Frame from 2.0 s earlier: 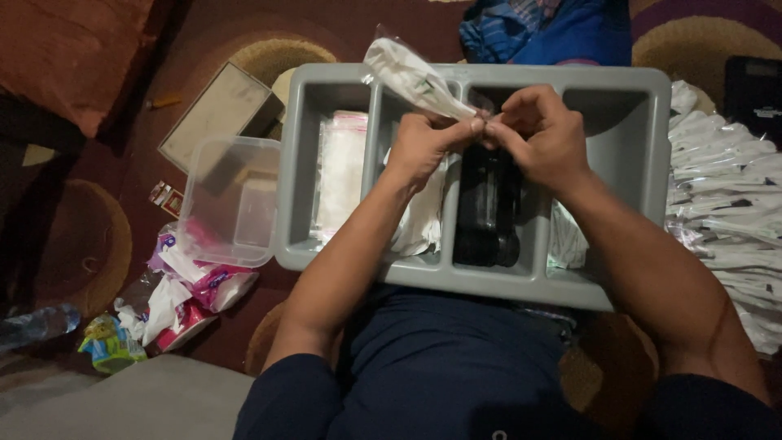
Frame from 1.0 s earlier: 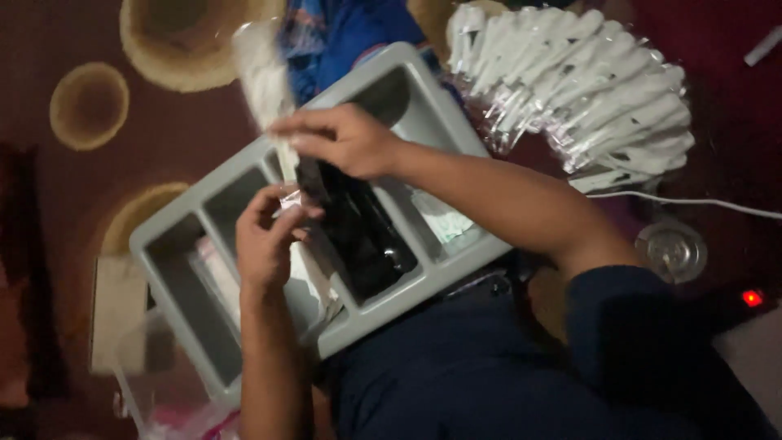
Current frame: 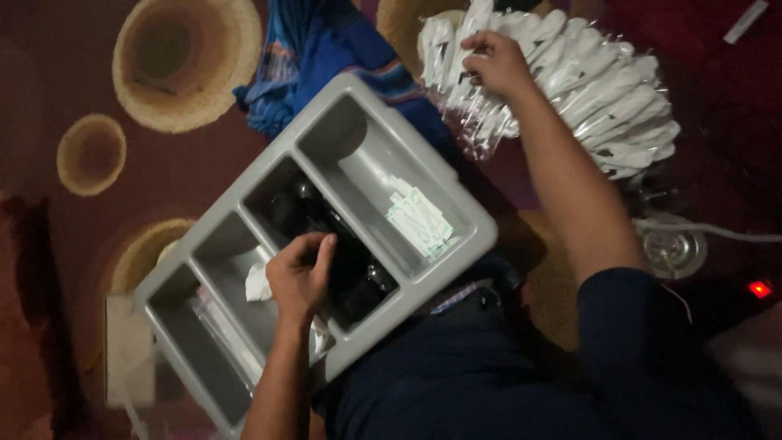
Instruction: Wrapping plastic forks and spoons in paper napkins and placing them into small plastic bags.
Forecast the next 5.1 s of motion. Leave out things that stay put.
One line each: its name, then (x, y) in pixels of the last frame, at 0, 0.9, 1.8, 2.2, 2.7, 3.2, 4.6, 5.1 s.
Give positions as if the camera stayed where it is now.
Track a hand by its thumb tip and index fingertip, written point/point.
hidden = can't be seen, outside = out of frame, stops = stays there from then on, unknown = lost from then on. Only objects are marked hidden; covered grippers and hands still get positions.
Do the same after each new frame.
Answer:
small empty clear plastic bag: hidden hidden (231, 313) (197, 254) (245, 217) (277, 211) (245, 222) (195, 255)
left hand: (330, 241)/(327, 242) (337, 283)/(338, 274) (209, 306)/(205, 292) (200, 248)/(169, 227) (252, 228)/(223, 206) (289, 240)/(271, 219) (265, 243)/(256, 233) (193, 258)/(189, 252)
right hand: (468, 64)/(464, 46) (294, 204)/(261, 178) (307, 200)/(268, 173) (280, 205)/(248, 191) (270, 232)/(266, 215) (272, 184)/(267, 173) (291, 231)/(273, 210) (299, 278)/(287, 272)

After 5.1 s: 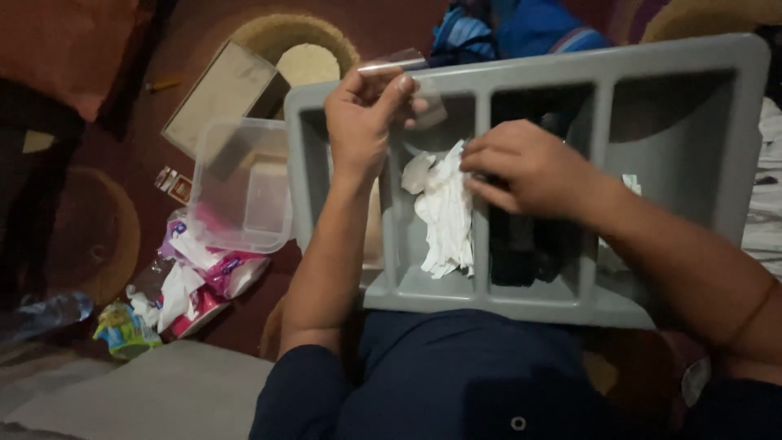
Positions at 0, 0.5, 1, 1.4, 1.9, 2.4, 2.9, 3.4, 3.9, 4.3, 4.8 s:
small empty clear plastic bag: (406, 83) (415, 94) (414, 98) (413, 95) (411, 93) (431, 87) (409, 95) (402, 94) (404, 94) (413, 119) (463, 104)
white paper napkin: hidden hidden hidden hidden hidden hidden hidden (443, 211) (431, 207) (452, 170) (479, 145)
white paper napkin: hidden hidden hidden hidden hidden hidden hidden hidden hidden (436, 186) (460, 161)
left hand: (405, 86)/(399, 75) (411, 96)/(406, 86) (416, 96)/(408, 93) (416, 93)/(409, 93) (415, 90)/(412, 91) (430, 88)/(424, 88) (412, 92)/(409, 91) (403, 82)/(402, 89) (397, 87)/(399, 88) (400, 146)/(417, 140) (445, 149)/(452, 142)
right hand: (474, 185)/(469, 171) (453, 211)/(447, 186) (463, 224)/(464, 201) (461, 208)/(456, 200) (493, 163)/(475, 148) (709, 142)/(708, 121) (493, 182)/(488, 172) (447, 178)/(456, 163) (439, 187)/(440, 180) (505, 138)/(500, 135) (534, 111)/(528, 105)

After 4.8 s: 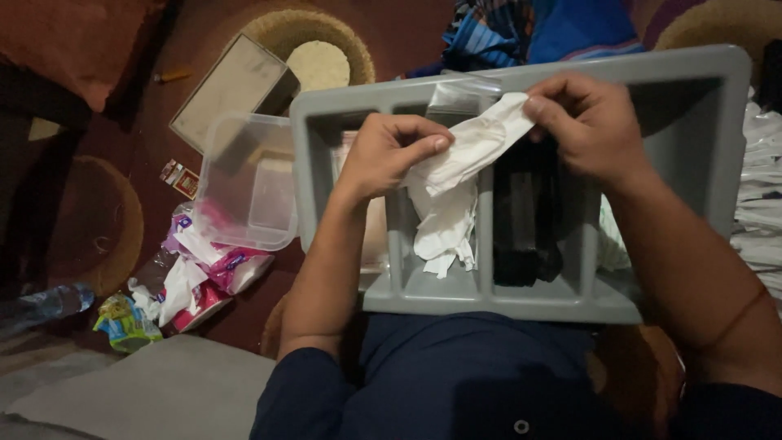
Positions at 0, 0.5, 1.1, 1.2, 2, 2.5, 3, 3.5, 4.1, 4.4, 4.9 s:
small empty clear plastic bag: (462, 100) (414, 100) (443, 105) (447, 108) (428, 89) (468, 106) (450, 104) (469, 88) (472, 92) (441, 73) (387, 107)
white paper napkin: (477, 142) (503, 128) (502, 126) (505, 131) (483, 101) (524, 104) (557, 70) (591, 75) (630, 58) (610, 70) (443, 190)
white paper napkin: (458, 156) (419, 129) (440, 202) (440, 202) (440, 202) (440, 202) (440, 202) (440, 202) (440, 202) (440, 202) hidden
left hand: (443, 145)/(450, 138) (408, 130)/(412, 121) (470, 156)/(477, 148) (474, 157)/(481, 149) (431, 115)/(439, 112) (472, 153)/(474, 151) (437, 136)/(438, 119) (432, 170)/(430, 143) (434, 172)/(434, 140) (423, 153)/(424, 123) (382, 108)/(373, 89)
right hand: (532, 110)/(526, 103) (559, 108)/(552, 104) (548, 103)/(539, 103) (545, 106)/(538, 106) (539, 114)/(558, 97) (544, 86)/(532, 81) (551, 111)/(565, 37) (605, 84)/outside (650, 59)/(658, 2) (630, 74)/(638, 23) (514, 187)/(496, 158)

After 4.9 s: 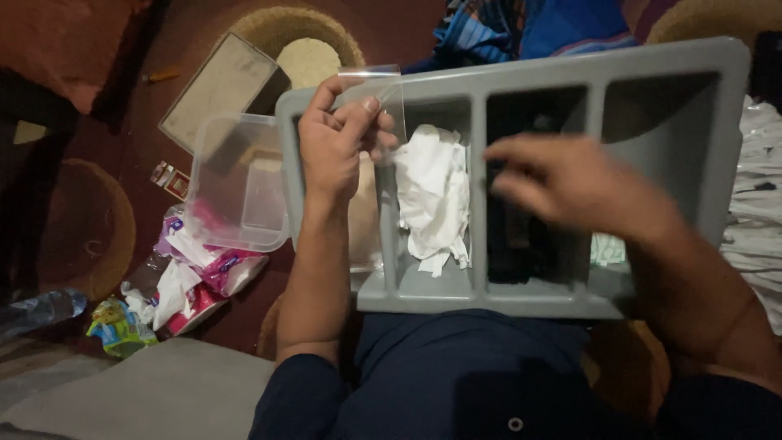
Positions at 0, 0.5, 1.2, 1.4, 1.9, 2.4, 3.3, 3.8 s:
small empty clear plastic bag: (376, 104) (408, 105) (404, 106) (413, 105) (353, 193) hidden hidden hidden
white paper napkin: (430, 183) (430, 183) (430, 183) (430, 183) (430, 183) (430, 183) (491, 147) (501, 126)
left hand: (372, 105)/(361, 85) (405, 120)/(395, 92) (412, 121)/(401, 94) (414, 130)/(406, 101) (339, 205)/(323, 174) (409, 192)/(406, 161) (485, 136)/(478, 106) (487, 151)/(475, 102)
right hand: (508, 184)/(489, 154) (529, 148)/(546, 133) (538, 145)/(550, 135) (541, 142)/(553, 139) (538, 136)/(547, 101) (542, 135)/(547, 109) (496, 156)/(499, 104) (523, 129)/(526, 95)

